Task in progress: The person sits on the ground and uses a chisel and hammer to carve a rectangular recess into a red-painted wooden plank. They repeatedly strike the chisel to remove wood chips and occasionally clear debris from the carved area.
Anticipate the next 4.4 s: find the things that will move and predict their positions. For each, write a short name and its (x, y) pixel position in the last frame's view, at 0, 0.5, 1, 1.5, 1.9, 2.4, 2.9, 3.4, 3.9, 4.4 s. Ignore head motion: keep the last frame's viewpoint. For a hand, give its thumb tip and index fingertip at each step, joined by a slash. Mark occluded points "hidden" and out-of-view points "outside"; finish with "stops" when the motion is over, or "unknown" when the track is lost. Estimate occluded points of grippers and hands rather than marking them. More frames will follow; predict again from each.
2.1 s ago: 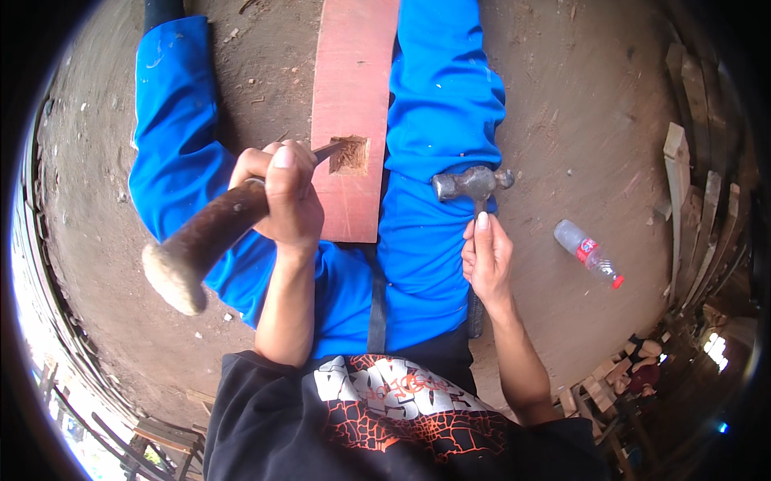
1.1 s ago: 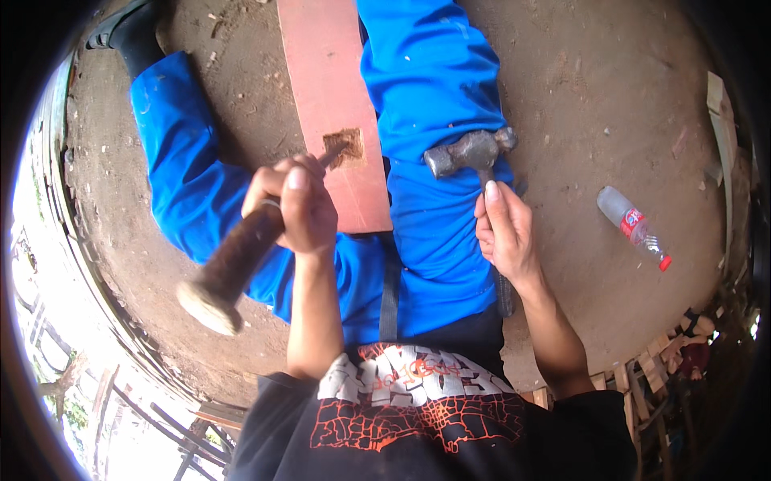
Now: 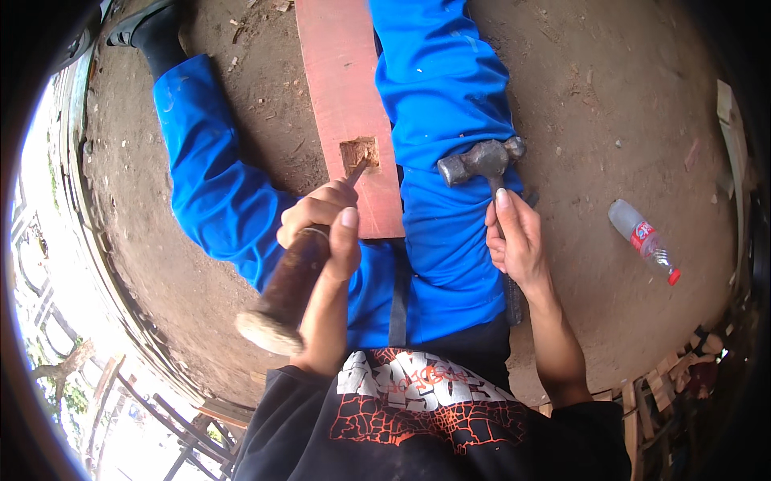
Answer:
wood-handled chisel: (316, 238) (401, 248) (424, 226) (447, 189) (424, 181) (418, 174) (440, 149) (448, 134) (454, 138) (459, 159)
ball-peen hammer: (498, 190) (502, 191) (506, 186) (517, 149) (520, 214) (515, 213) (700, 363) (693, 380) (700, 317) (664, 291)
left hand: (349, 210)/(340, 224) (433, 230)/(420, 241) (461, 206)/(436, 203) (477, 161)/(450, 174) (452, 148)/(431, 165) (451, 134)/(423, 156) (464, 118)/(438, 139) (468, 109)/(442, 117) (477, 114)/(456, 118) (483, 132)/(458, 149)
right hand: (504, 193)/(495, 227) (509, 191)/(496, 223) (516, 188)/(501, 219) (521, 195)/(508, 226) (528, 193)/(511, 213) (530, 192)/(510, 216) unknown

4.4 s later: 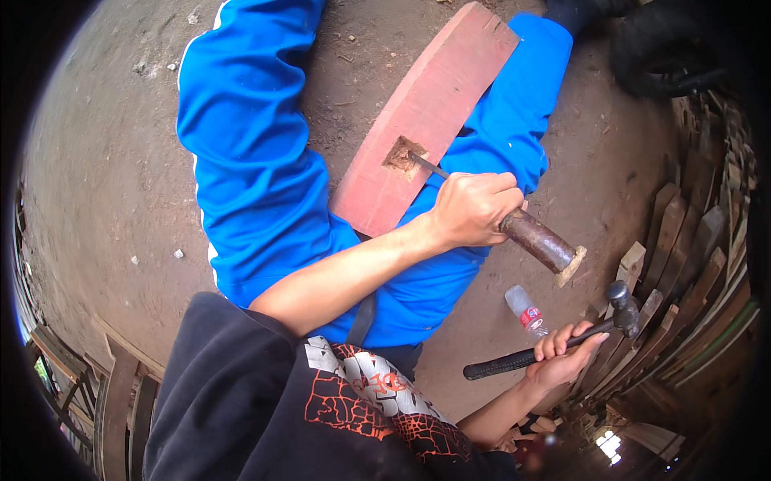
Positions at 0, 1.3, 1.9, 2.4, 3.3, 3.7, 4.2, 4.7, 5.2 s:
wood-handled chisel: (496, 214) (458, 251) (461, 248) (463, 248) (471, 243) (466, 239) (451, 235) (450, 232) (456, 230)
ball-peen hammer: (576, 340) (523, 296) (513, 271) (513, 276) (515, 264) (525, 274) (501, 260) stops
left hand: (522, 208)/(504, 209) (464, 264)/(463, 250) (476, 250)/(470, 240) (404, 131)/(396, 98) (391, 115)/(386, 101) (360, 120)/(361, 109) (387, 147)/(399, 122) (389, 146)/(394, 124) (392, 147)/(393, 116)
right hand: (606, 338)/(575, 331) (541, 297)/(511, 297) (489, 318)/(491, 277) (489, 303)/(491, 277) (505, 285)/(493, 265) (513, 300)/(501, 271) (501, 285)/(487, 262) stops

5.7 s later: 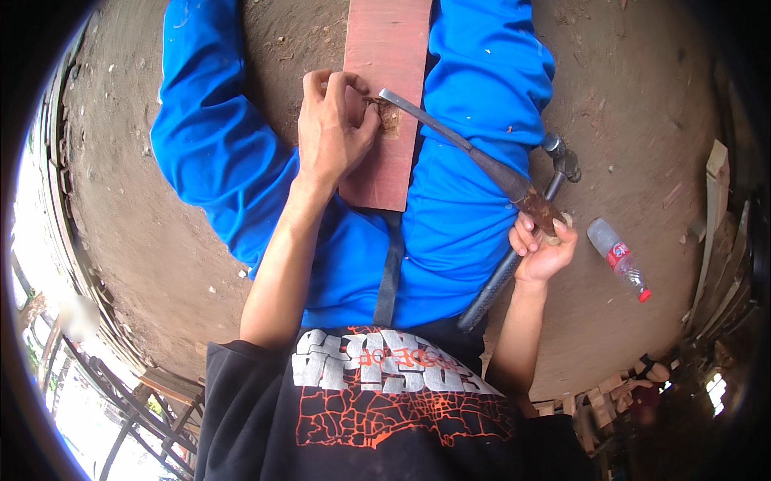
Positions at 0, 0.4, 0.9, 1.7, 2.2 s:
wood-handled chisel: (492, 168) (507, 178) (499, 202) (417, 184) (441, 172)
ball-peen hammer: (551, 192) (581, 209) (608, 241) (484, 207) (524, 202)
left hand: (371, 107)/(358, 84) (364, 107)/(359, 88) (353, 106)/(354, 94) (479, 180)/(441, 179) (488, 169)/(452, 171)
right hand: (562, 222)/(539, 197) (578, 246)/(563, 209) (561, 279)/(578, 239) (398, 296)/(480, 225) (460, 284)/(507, 223)

